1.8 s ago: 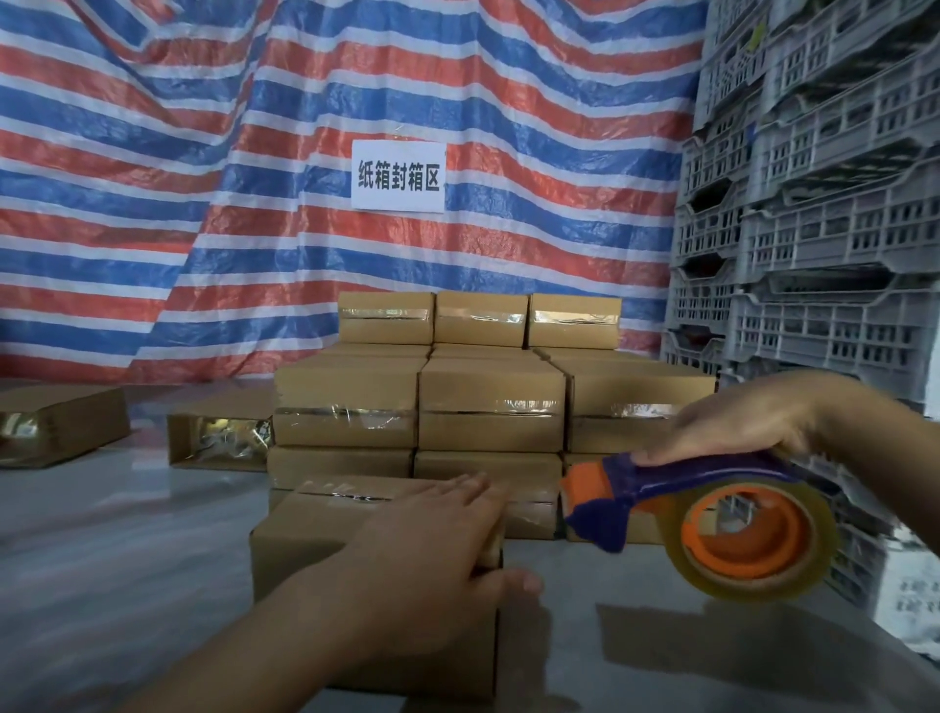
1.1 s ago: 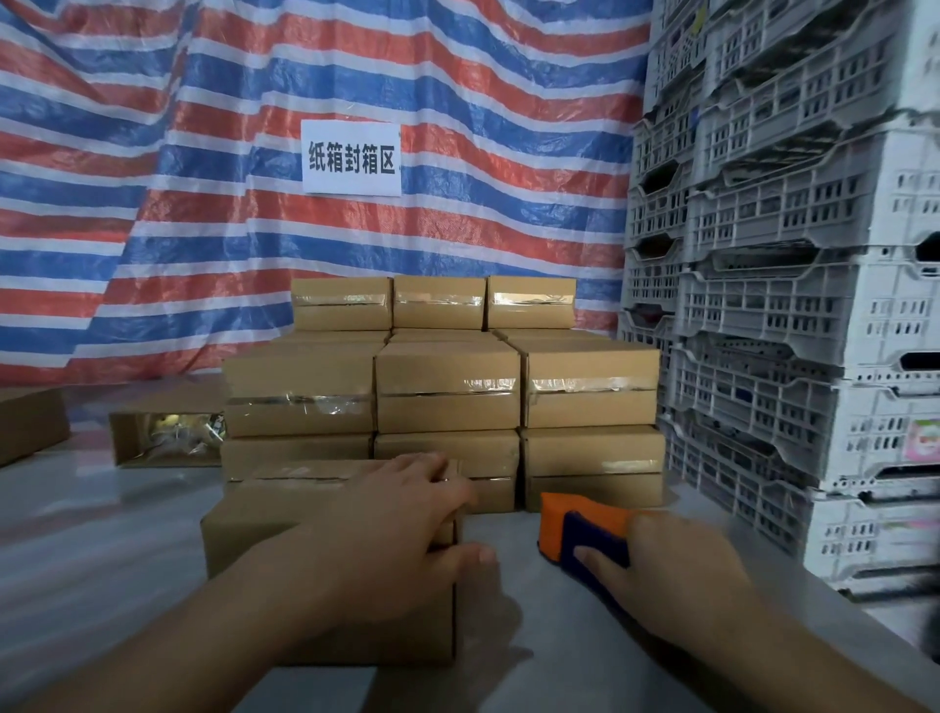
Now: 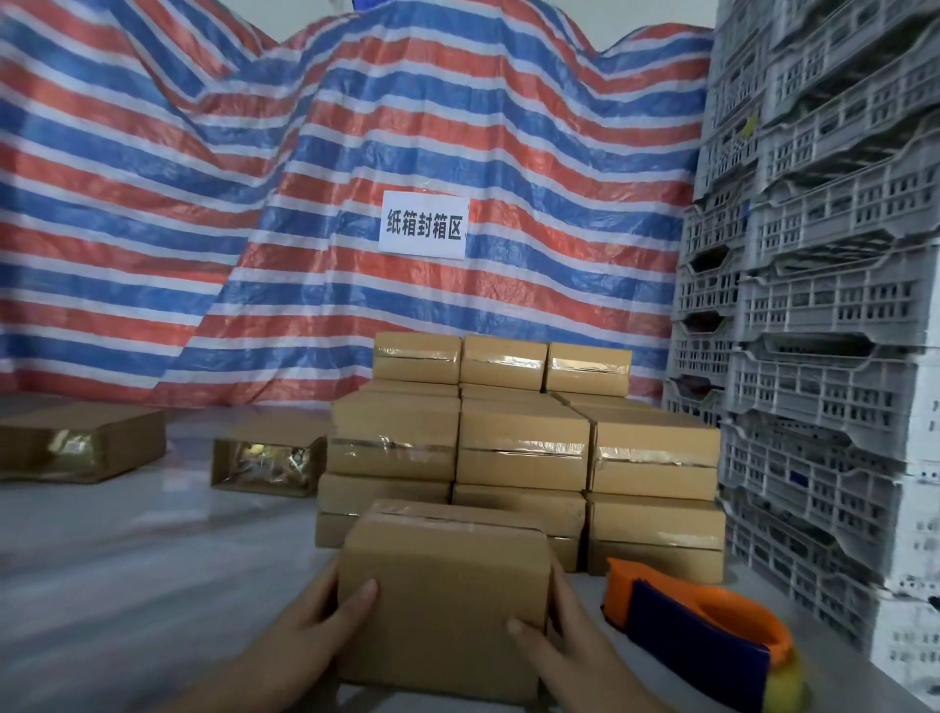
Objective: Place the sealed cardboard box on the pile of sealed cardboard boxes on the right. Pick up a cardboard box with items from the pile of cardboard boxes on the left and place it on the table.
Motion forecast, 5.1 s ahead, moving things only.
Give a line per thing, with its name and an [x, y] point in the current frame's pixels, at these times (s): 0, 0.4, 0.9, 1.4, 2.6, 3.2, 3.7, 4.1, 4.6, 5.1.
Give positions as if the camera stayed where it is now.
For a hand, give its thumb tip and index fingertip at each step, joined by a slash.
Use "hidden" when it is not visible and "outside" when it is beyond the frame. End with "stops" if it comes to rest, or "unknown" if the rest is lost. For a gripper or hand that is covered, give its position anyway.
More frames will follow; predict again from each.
cardboard box: [444, 600] [480, 367] [435, 298] [425, 335] [410, 363] stops
cardboard box: [81, 442] [81, 442] [81, 442] [81, 442] [81, 442] [81, 442] [81, 442] [78, 450] [74, 460] [197, 545]
left hand: [377, 579]/[380, 532] [379, 332]/[382, 330] [373, 265]/[376, 278] [386, 301]/[390, 315] [324, 323]/[330, 344] [271, 404]/[274, 437] [120, 446]/[117, 463] unknown
right hand: [488, 616]/[531, 522] [557, 345]/[559, 351] [493, 291]/[478, 300] [469, 319]/[461, 328] [465, 306]/[475, 321] [377, 391]/[368, 426] [199, 410]/[196, 429] [172, 431]/[172, 443] [117, 412]/[150, 408] [154, 437]/[191, 434]

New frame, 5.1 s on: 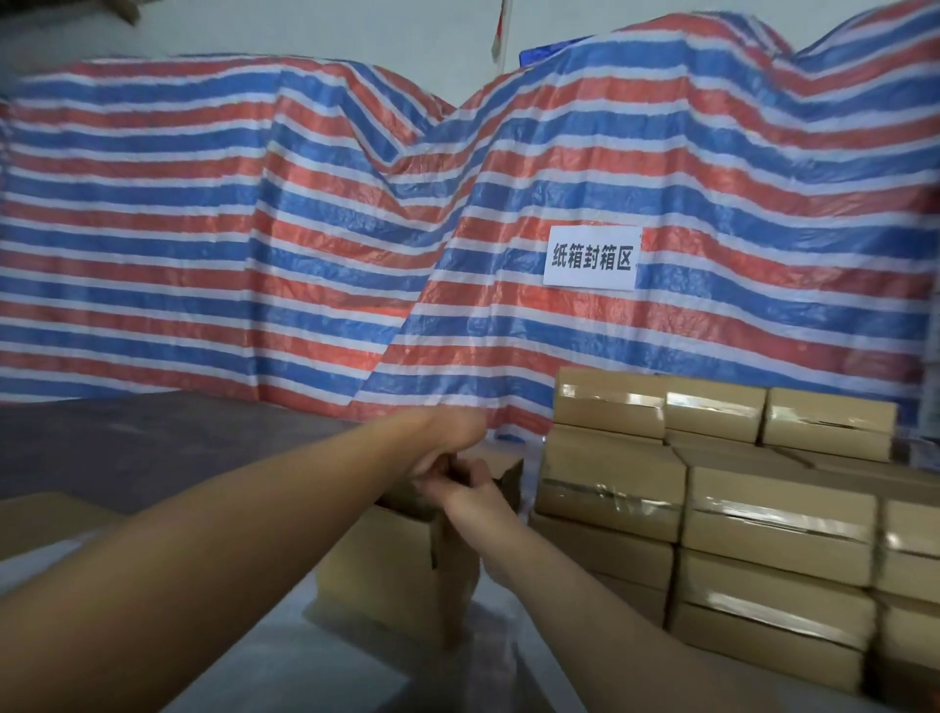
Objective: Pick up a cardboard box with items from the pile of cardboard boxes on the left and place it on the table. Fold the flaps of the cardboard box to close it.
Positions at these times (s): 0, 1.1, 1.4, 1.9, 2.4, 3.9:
cardboard box: [404, 559] [713, 672] [708, 670] [703, 666] [697, 671] [712, 698]
left hand: [490, 405]/[467, 432] [612, 544]/[670, 603] [621, 563]/[669, 600] [626, 581]/[640, 560] [621, 574]/[645, 561] [633, 577]/[659, 566]
right hand: [418, 464]/[437, 463] [873, 567]/[796, 609] [874, 594]/[799, 629] [860, 604]/[807, 645] [796, 609]/[768, 597] [813, 624]/[790, 606]

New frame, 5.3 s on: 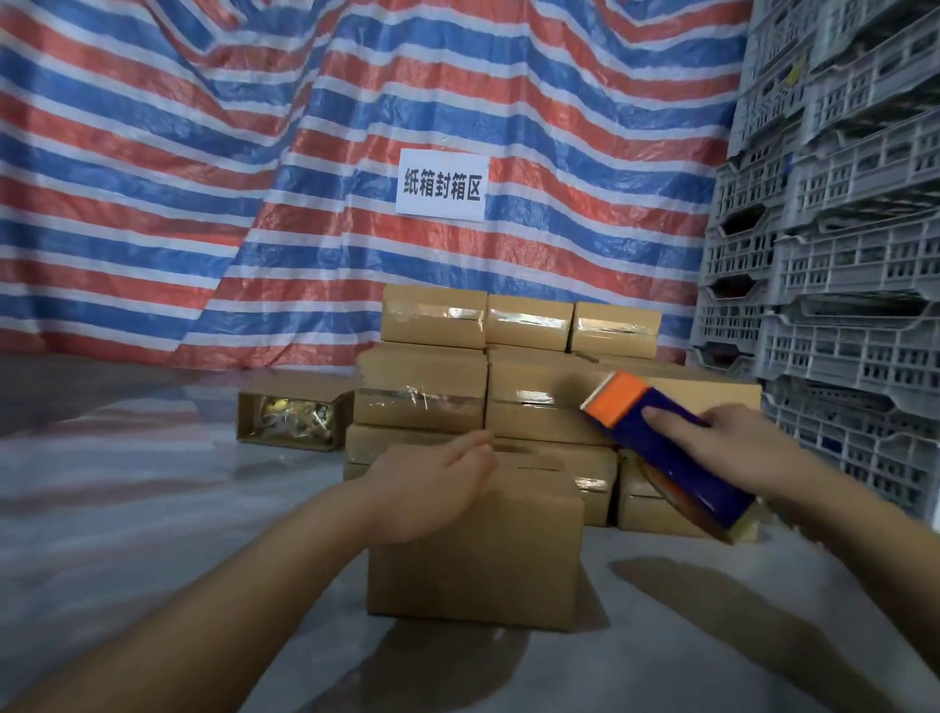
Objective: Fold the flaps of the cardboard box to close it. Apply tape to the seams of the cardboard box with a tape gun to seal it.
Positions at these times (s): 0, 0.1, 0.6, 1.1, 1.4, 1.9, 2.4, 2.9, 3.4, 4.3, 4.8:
orange and blue tape gun: [676, 453] [635, 401] [511, 398] [513, 404] [527, 406] [504, 414] [494, 420] [495, 420] [502, 415] [624, 432] [697, 479]
cardboard box: [476, 544] [475, 541] [482, 538] [482, 538] [482, 538] [482, 538] [481, 534] [476, 531] [480, 536] [494, 536] [483, 532]
left hand: [491, 441]/[505, 441] [474, 419]/[497, 442] [401, 343]/[454, 404] [423, 410]/[434, 407] [382, 409]/[388, 413] [350, 444]/[357, 455] [378, 466]/[379, 491] [368, 426]/[377, 457] [404, 438]/[400, 478] [522, 494]/[494, 439] [591, 511]/[550, 416]
right hand: [640, 406]/[679, 460] [602, 351]/[621, 391] [491, 347]/[496, 389] [482, 356]/[497, 394] [496, 359]/[509, 388] [451, 377]/[481, 402] [446, 383]/[480, 409] [449, 382]/[478, 406] [454, 382]/[491, 406] [559, 395]/[582, 424] [618, 434]/[637, 461]

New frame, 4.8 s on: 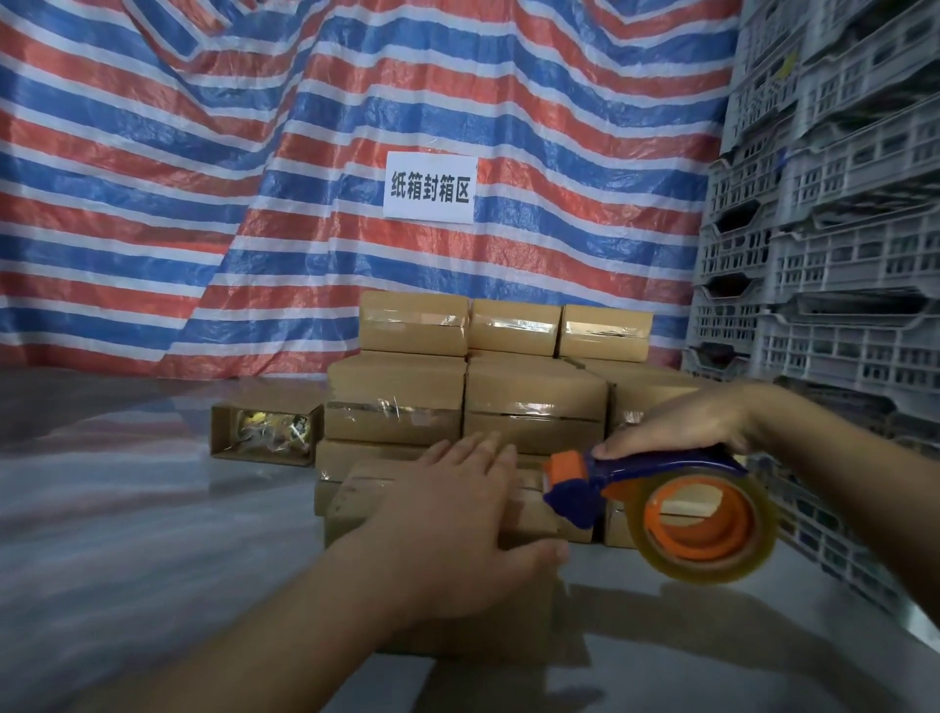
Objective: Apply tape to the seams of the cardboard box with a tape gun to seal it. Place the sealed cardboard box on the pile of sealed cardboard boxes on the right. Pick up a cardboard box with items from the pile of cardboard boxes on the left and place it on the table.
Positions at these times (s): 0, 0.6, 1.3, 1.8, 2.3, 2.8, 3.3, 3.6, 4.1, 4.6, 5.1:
orange and blue tape gun: [673, 507] [706, 565] [694, 628] stops
cardboard box: [441, 566] [440, 564] [438, 565] [433, 563] [520, 375] [553, 277] [527, 322] [524, 331] stops
left hand: [561, 539]/[522, 432] [578, 542]/[567, 473] [593, 535]/[558, 480] [384, 491]/[342, 397] [433, 336]/[403, 318] [527, 248]/[493, 244] [510, 305]/[492, 288] [506, 314]/[486, 298] [462, 270]/[455, 249] [291, 323]/[291, 299] [279, 438]/[281, 392]
right hand: [595, 450]/[620, 477] [614, 543]/[660, 518] [572, 456]/[541, 478] [478, 542]/[520, 467] [579, 332]/[578, 362] [611, 254]/[595, 257] [569, 297]/[558, 303] [566, 309]/[553, 316] [570, 263]/[571, 285] [341, 267]/[347, 287] [300, 382]/[308, 361]

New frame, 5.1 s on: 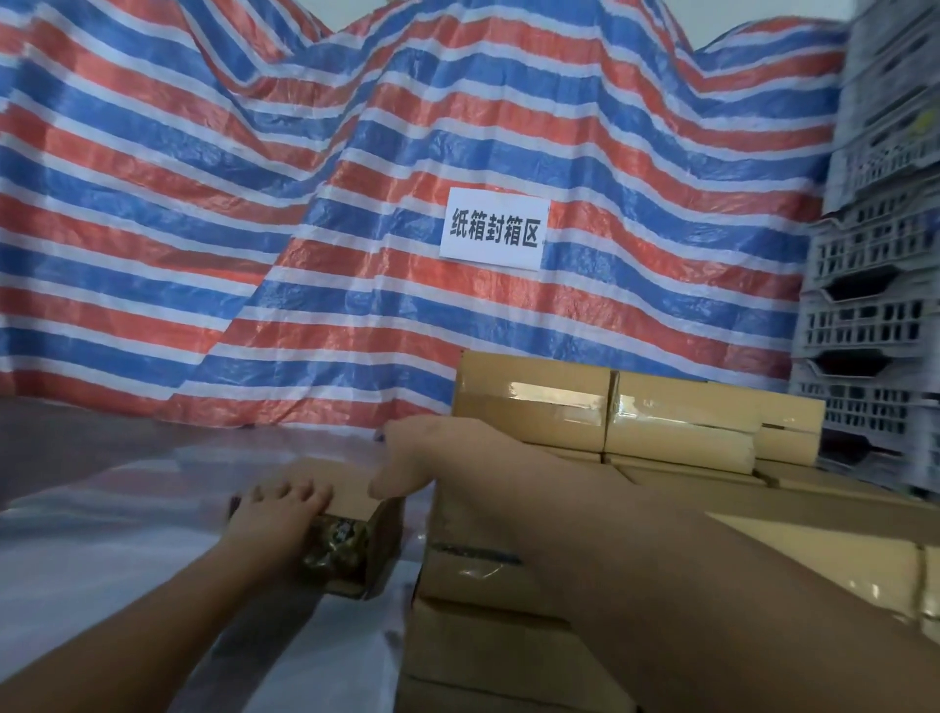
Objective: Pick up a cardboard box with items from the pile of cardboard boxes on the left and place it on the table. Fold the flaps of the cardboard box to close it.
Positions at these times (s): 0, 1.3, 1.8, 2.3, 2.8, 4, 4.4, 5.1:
cardboard box: [331, 526] hidden hidden hidden hidden hidden outside outside
left hand: [320, 547]/[327, 476] [745, 617]/[739, 681] outside outside outside outside outside unknown
right hand: [375, 482]/[381, 444] [817, 641]/[781, 637] outside outside outside outside outside outside

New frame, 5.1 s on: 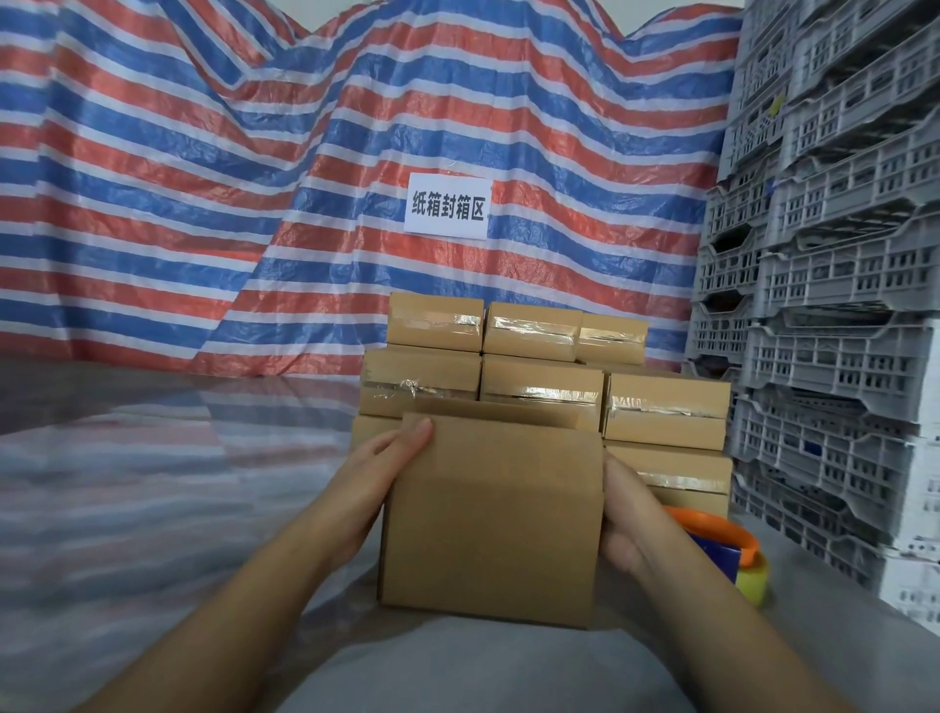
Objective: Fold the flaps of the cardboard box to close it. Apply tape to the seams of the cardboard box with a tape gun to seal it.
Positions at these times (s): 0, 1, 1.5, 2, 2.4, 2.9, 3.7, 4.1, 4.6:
orange and blue tape gun: [717, 550] [717, 550] [717, 550] [682, 549] [655, 507] [569, 386] [572, 395] [547, 403] [516, 407]
cardboard box: [492, 515] [490, 535] [495, 539] [499, 541] [494, 539] stops
left hand: [432, 424]/[443, 432] [425, 441]/[446, 439] [529, 477]/[514, 436] [535, 486]/[516, 450] [531, 471]/[518, 450] [450, 376]/[483, 416] [436, 394]/[441, 391] [383, 400]/[392, 398] [370, 424]/[372, 441]
right hand: [555, 445]/[535, 450] [549, 454]/[540, 451] [551, 453]/[541, 453] [628, 485]/[686, 525] [629, 479]/[673, 514] [558, 325]/[544, 358] [535, 336]/[537, 369] [499, 346]/[504, 369] [466, 364]/[476, 388]

